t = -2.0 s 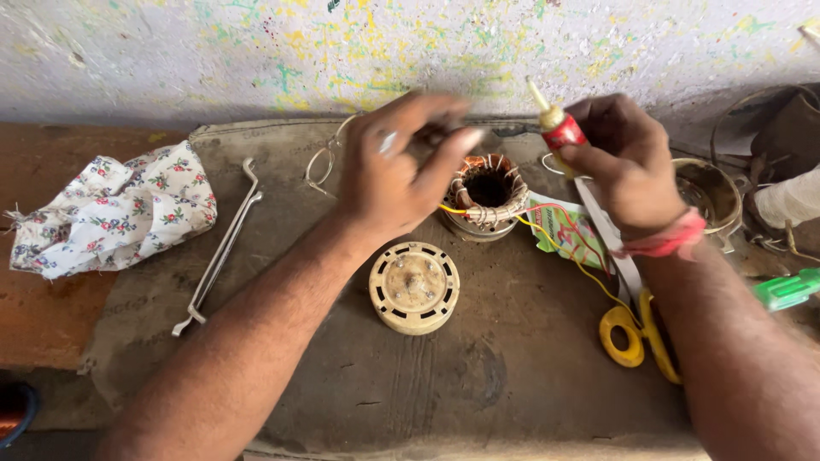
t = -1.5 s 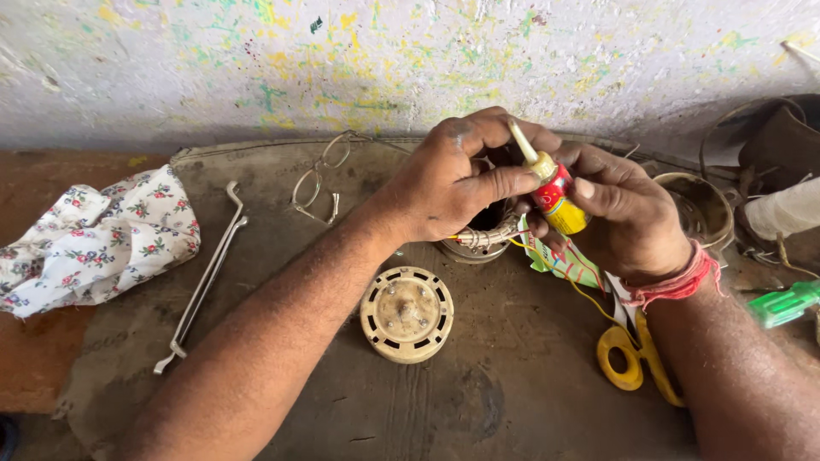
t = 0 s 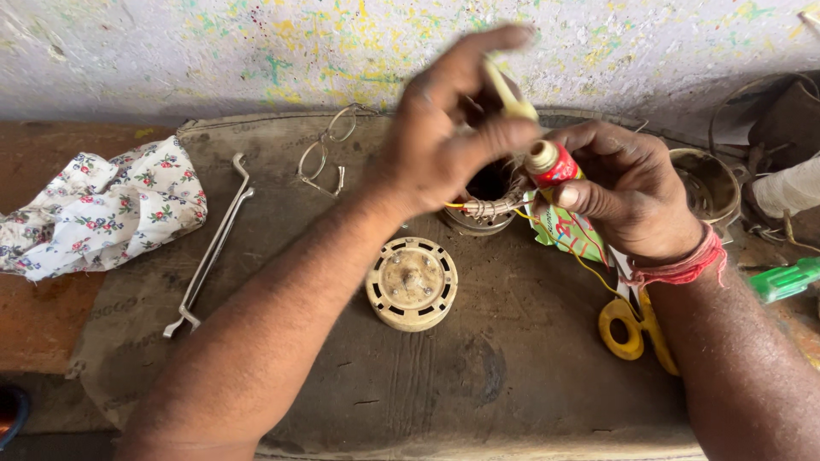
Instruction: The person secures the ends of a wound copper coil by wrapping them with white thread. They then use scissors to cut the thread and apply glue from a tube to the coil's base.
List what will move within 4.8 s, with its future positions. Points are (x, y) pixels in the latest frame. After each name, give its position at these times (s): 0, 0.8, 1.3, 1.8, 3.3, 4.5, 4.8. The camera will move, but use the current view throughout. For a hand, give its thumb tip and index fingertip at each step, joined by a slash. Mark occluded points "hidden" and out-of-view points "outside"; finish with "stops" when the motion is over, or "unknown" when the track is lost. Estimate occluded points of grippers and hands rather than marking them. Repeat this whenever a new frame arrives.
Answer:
small oil bottle with red label: (555, 168) (567, 152) (556, 158) stops
cream nozzle cap: (510, 97) hidden hidden hidden (384, 179) stops
green 2T oil sachet: (566, 228) (566, 228) (566, 228) (566, 228) (557, 216) (562, 97) (559, 107)
left hand: (527, 129)/(515, 40) (473, 132)/(471, 90) (477, 129)/(475, 108) (473, 129)/(470, 109) (580, 200)/(570, 158) (483, 76)/(477, 99) (482, 78)/(465, 103)
right hand: (562, 194)/(550, 154) (561, 181)/(574, 127) (551, 173)/(572, 140) (554, 198)/(546, 175) (634, 162)/(643, 178) (559, 183)/(549, 175) (561, 200)/(548, 171)

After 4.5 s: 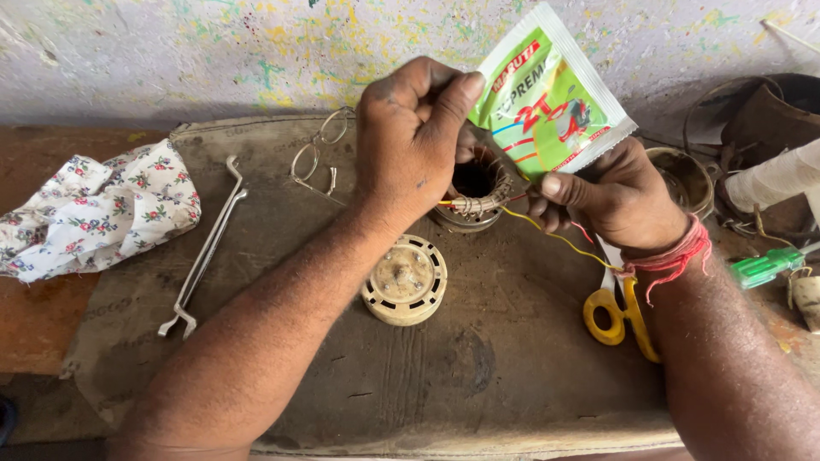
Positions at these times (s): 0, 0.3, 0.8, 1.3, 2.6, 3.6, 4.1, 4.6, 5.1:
green 2T oil sachet: (548, 100) (545, 109) (529, 207) (508, 188) (495, 167) (497, 174) (494, 177) (491, 180) (508, 206)
yellow-handled scissors: (615, 274) (615, 274) (615, 274) (615, 274) (770, 317) (561, 254) (562, 255) (561, 252) (569, 251)
left hand: (474, 78)/(468, 100) (473, 81)/(456, 104) (516, 159)/(493, 175) (526, 166)/(524, 156) (499, 132)/(505, 129) (505, 142)/(501, 142) (500, 143)/(498, 148) (500, 147)/(501, 154) (521, 171)/(530, 170)
right hand: (546, 182)/(536, 174) (548, 198)/(536, 170) (580, 204)/(542, 180) (589, 214)/(592, 192) (689, 396)/(670, 316) (579, 339)/(569, 251) (581, 337)/(571, 258) (576, 334)/(573, 254) (583, 338)/(578, 249)

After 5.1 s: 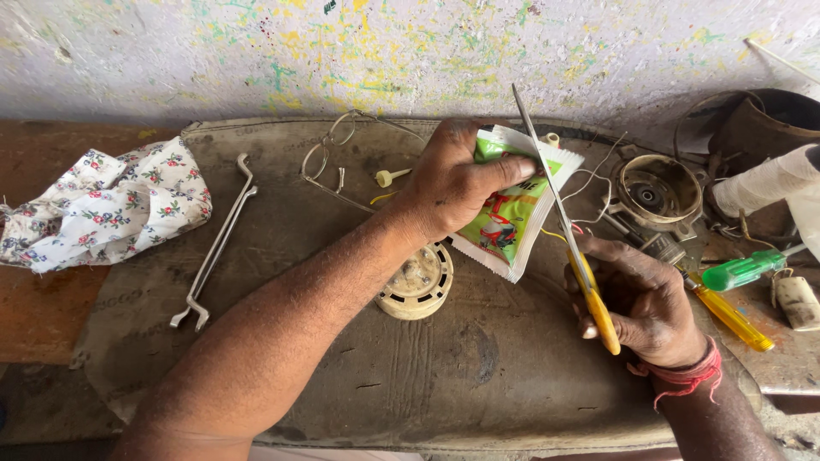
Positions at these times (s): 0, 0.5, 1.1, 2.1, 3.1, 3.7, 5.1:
green 2T oil sachet: (512, 202) (524, 216) (509, 188) (530, 200) (553, 213) (566, 216) (646, 110)
yellow-handled scissors: (571, 245) (576, 245) (652, 208) (626, 277) (640, 288) stops
left hand: (527, 168)/(535, 167) (540, 185)/(550, 182) (518, 154)/(523, 163) (529, 154)/(543, 158) (533, 169)/(549, 161) (527, 167)/(552, 168) (582, 134)/(550, 120)
right hand: (587, 327)/(579, 243) (595, 327)/(582, 243) (628, 286)/(647, 212) (617, 311)/(617, 296) (584, 227)/(553, 211) (607, 233)/(580, 201) (702, 123)/(687, 98)

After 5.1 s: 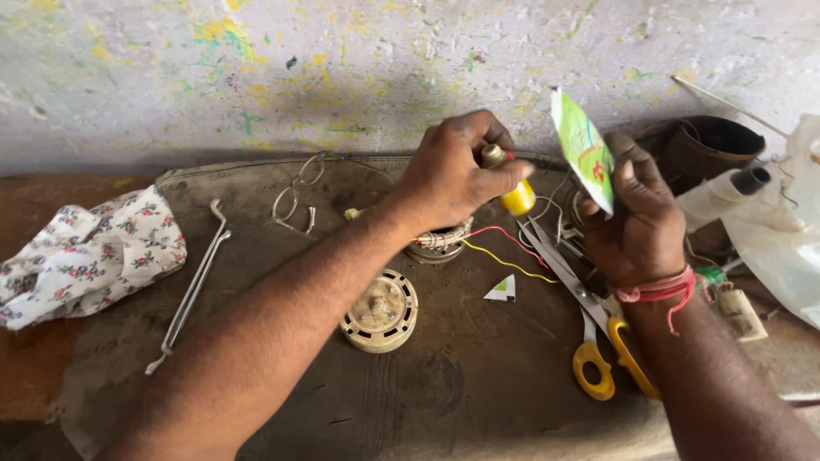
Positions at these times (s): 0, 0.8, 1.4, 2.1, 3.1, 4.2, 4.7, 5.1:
green 2T oil sachet: (584, 151) (564, 134) (561, 141) (556, 142) (554, 143) (560, 138) stops
left hand: (528, 174)/(501, 162) (543, 192)/(523, 150) (541, 202)/(525, 171) (541, 207)/(525, 176) (540, 208)/(523, 173) (542, 210)/(523, 176) (543, 212)/(519, 182) (545, 212)/(520, 184)
right hand: (631, 162)/(617, 140) (610, 135)/(594, 117) (608, 142)/(595, 126) (600, 146)/(596, 122) (595, 147)/(596, 111) (596, 142)/(605, 111) (596, 141)/(607, 110) (591, 145)/(604, 109)

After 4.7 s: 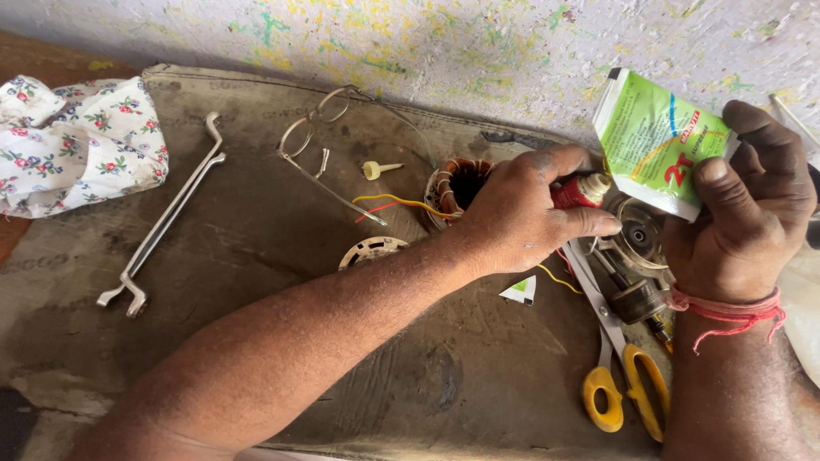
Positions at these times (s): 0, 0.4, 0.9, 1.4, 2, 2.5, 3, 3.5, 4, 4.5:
right hand: (715, 164)/(734, 129) (706, 168)/(732, 128) (708, 170)/(737, 132) (712, 168)/(740, 134) (708, 168)/(736, 136) (709, 166)/(742, 133) (709, 163)/(744, 128) (706, 168)/(748, 129) stops

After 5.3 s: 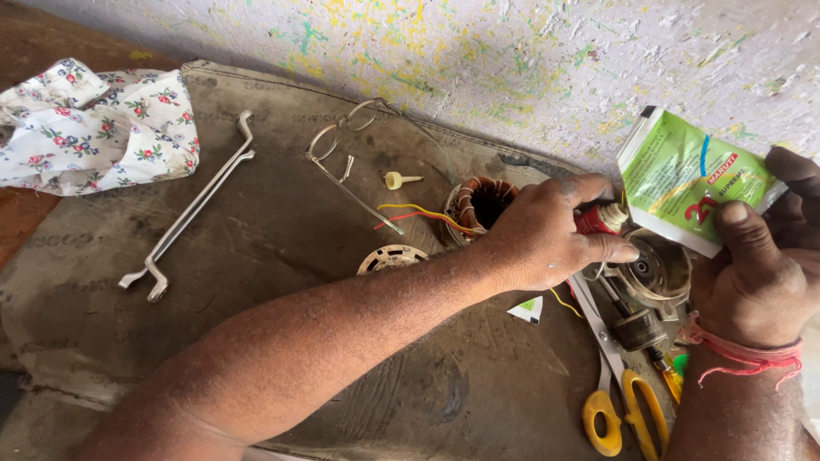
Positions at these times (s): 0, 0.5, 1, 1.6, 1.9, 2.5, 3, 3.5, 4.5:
green 2T oil sachet: (696, 179) (697, 182) (698, 183) (698, 184) (709, 178) (707, 168) stops
right hand: (738, 205)/(771, 167) (737, 206)/(774, 168) (737, 208)/(777, 172) (738, 207)/(777, 171) (748, 199)/(786, 165) (742, 194)/(787, 156) (736, 194)/(791, 153) (735, 200)/(788, 158) (731, 198)/(797, 158)

